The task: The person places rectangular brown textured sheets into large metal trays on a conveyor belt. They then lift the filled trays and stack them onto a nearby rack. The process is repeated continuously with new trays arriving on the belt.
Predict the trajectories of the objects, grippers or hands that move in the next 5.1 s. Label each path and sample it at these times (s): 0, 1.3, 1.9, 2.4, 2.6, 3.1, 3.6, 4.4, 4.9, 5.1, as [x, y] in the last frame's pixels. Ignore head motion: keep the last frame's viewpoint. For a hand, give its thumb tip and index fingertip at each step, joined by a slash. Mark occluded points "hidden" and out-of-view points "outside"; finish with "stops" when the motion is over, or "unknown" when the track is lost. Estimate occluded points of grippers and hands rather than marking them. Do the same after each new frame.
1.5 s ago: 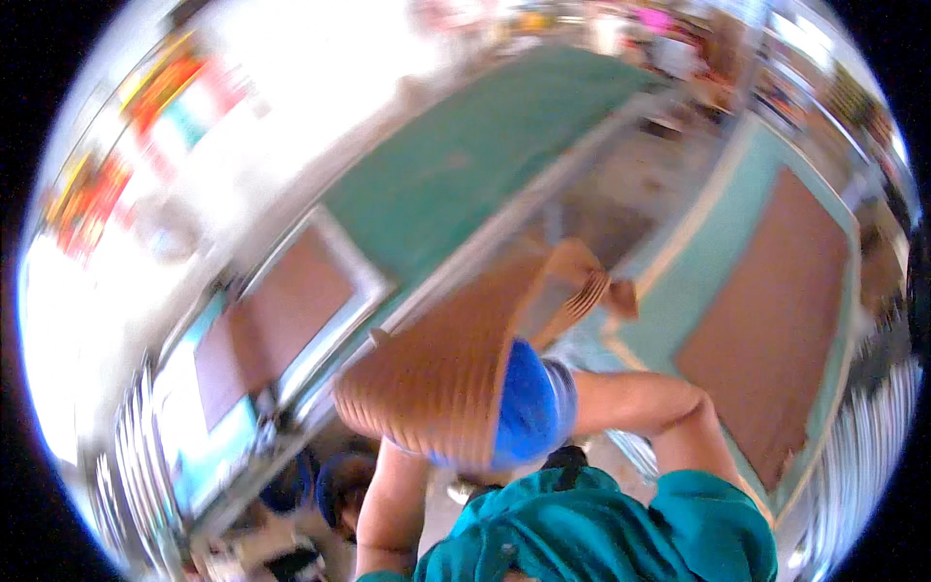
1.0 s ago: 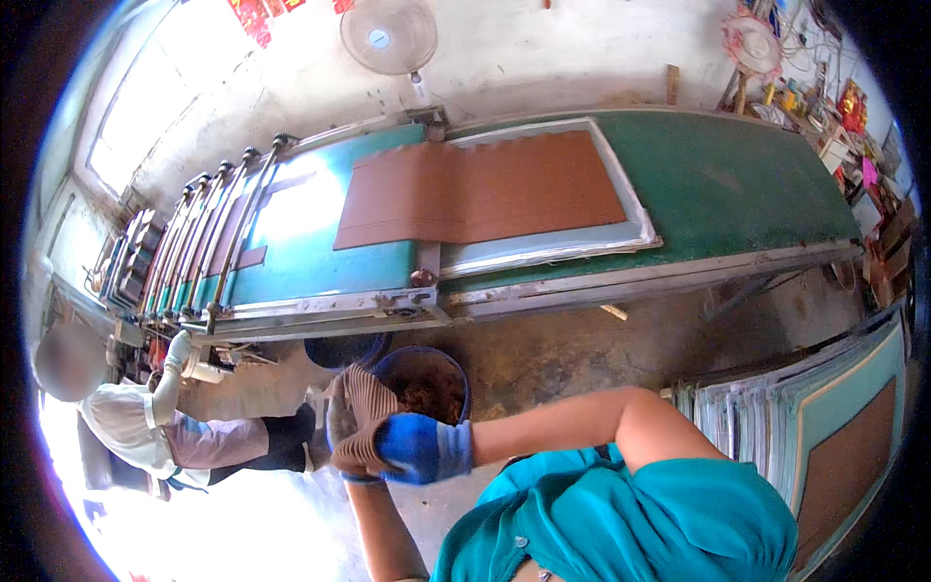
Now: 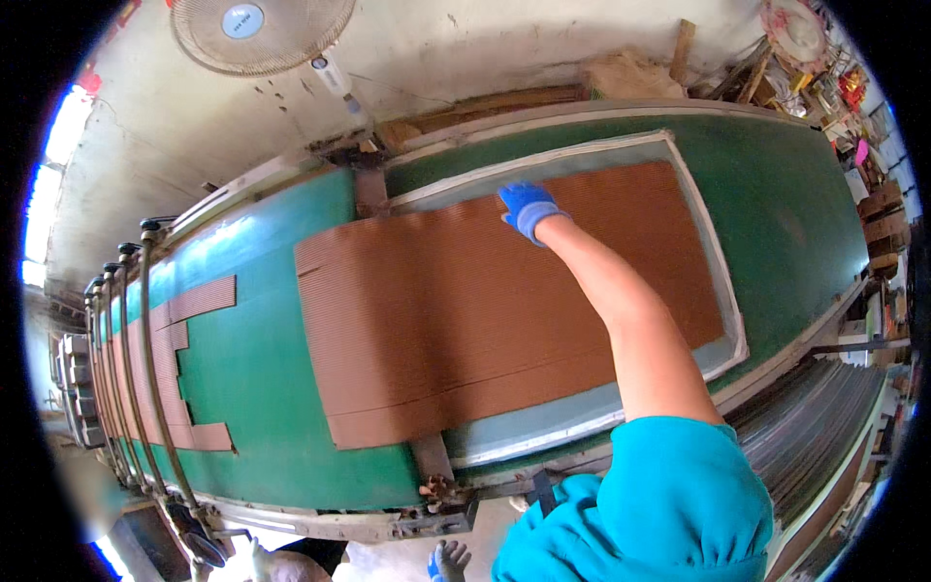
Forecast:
long brown ribbed strip: hidden [375, 269] outside hidden hidden hidden hidden hidden hidden hidden
bunch of brown ribbed offcuts: [196, 300] [196, 300] [196, 300] [196, 300] [196, 300] [246, 310] [264, 340] [299, 389] [340, 504] outside
left hand: [436, 548]/[446, 538] [447, 560]/[448, 553] [476, 579]/[480, 574] [398, 576]/[404, 574] [331, 540]/[338, 529] [309, 472]/[314, 469] [317, 462]/[322, 452] [337, 443]/[365, 427] [364, 489]/[384, 468] outside/[356, 577]
right hand: [504, 215]/[505, 194] [342, 204]/[332, 162] outside [302, 447]/[307, 441] [274, 353]/[281, 348] [257, 324]/[268, 312] [296, 377]/[301, 371] [325, 394]/[335, 388] [367, 473]/[377, 470] outside

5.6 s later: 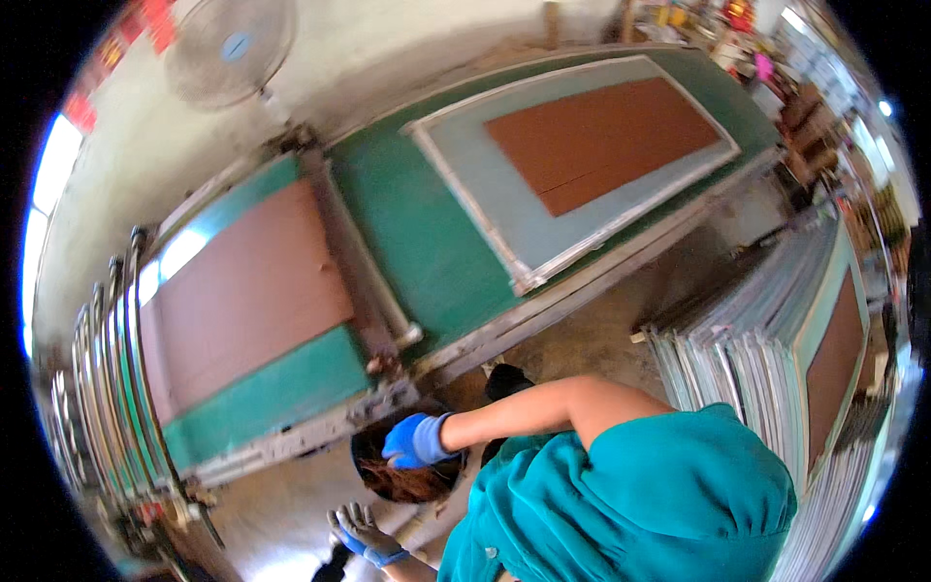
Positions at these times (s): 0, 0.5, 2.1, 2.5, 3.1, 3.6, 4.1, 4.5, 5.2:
mesh tray with brown ribbed sheet: [589, 148] [589, 148] [669, 221] [773, 253] [851, 341] [855, 342] [864, 321] stops
left hand: [337, 516]/[329, 510] [428, 153]/[423, 148] [580, 188]/[571, 182] [642, 209]/[631, 203] [810, 256]/[803, 264] [796, 281]/[785, 275] [731, 332]/[719, 337] [600, 446]/[591, 454] [557, 413]/[561, 420]
right hand: [397, 465]/[401, 456] [597, 244]/[590, 254] [767, 322]/[754, 333] [823, 378]/[807, 380] [853, 429]/[841, 433] [841, 431]/[835, 443] [866, 326]/[868, 318] [779, 227]/[777, 227] [563, 162]/[554, 160]

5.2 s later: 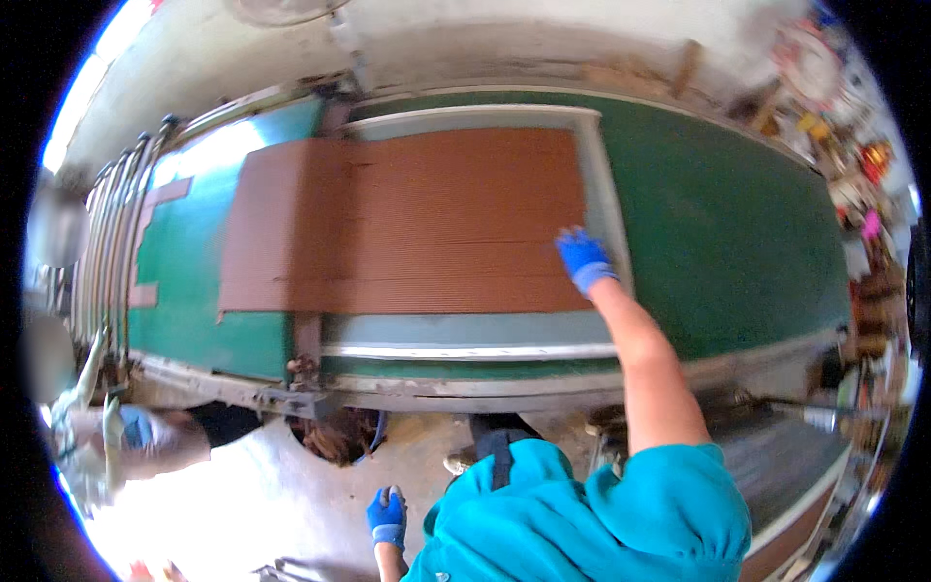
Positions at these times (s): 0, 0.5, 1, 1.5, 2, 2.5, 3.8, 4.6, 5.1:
left hand: [393, 489]/[399, 493] [395, 472]/[397, 476] [381, 506]/[386, 506] [352, 537]/[359, 538] [311, 504]/[317, 506] [273, 468]/[280, 469] [255, 443]/[261, 445] [224, 336]/[232, 337] [237, 330]/[248, 333]
right hand: [568, 251]/[563, 242] [599, 232]/[600, 227] [332, 349]/[332, 344] [262, 409]/[257, 401] [306, 317]/[306, 313] [214, 418]/[219, 412] [204, 271]/[207, 269] [209, 284]/[208, 273] [244, 151]/[252, 144]

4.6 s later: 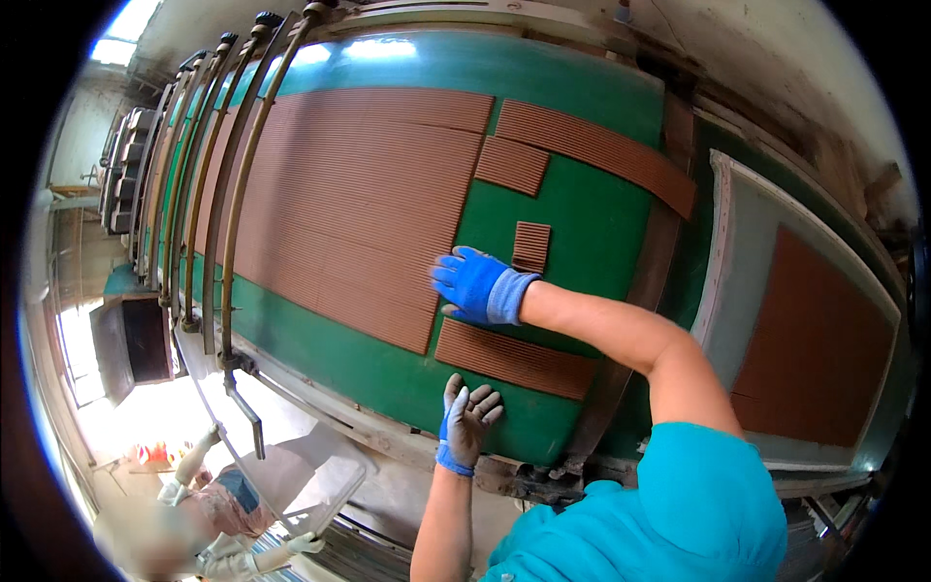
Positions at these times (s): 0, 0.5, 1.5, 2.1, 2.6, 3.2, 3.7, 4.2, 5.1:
mesh tray with brown ribbed sheet: [807, 342] [807, 342] [807, 342] [807, 342] [854, 379] [858, 387] [835, 499] [777, 574] outside
bunch of brown ribbed offcuts: [596, 148] [596, 148] outside hidden hidden hidden hidden hidden hidden
left hand: [463, 390]/[459, 376] [515, 406]/[498, 384] [388, 538]/[394, 518] [517, 467]/[527, 466] [802, 236]/[803, 217] [824, 223]/[808, 221] [816, 373]/[798, 364] [773, 456]/[764, 436] outside/[777, 581]
right hand: [450, 309]/[447, 286] [550, 93]/[560, 85] outside [676, 471]/[674, 465] [770, 452]/[755, 455] [781, 483]/[772, 480] [757, 570]/[746, 568] outside outside

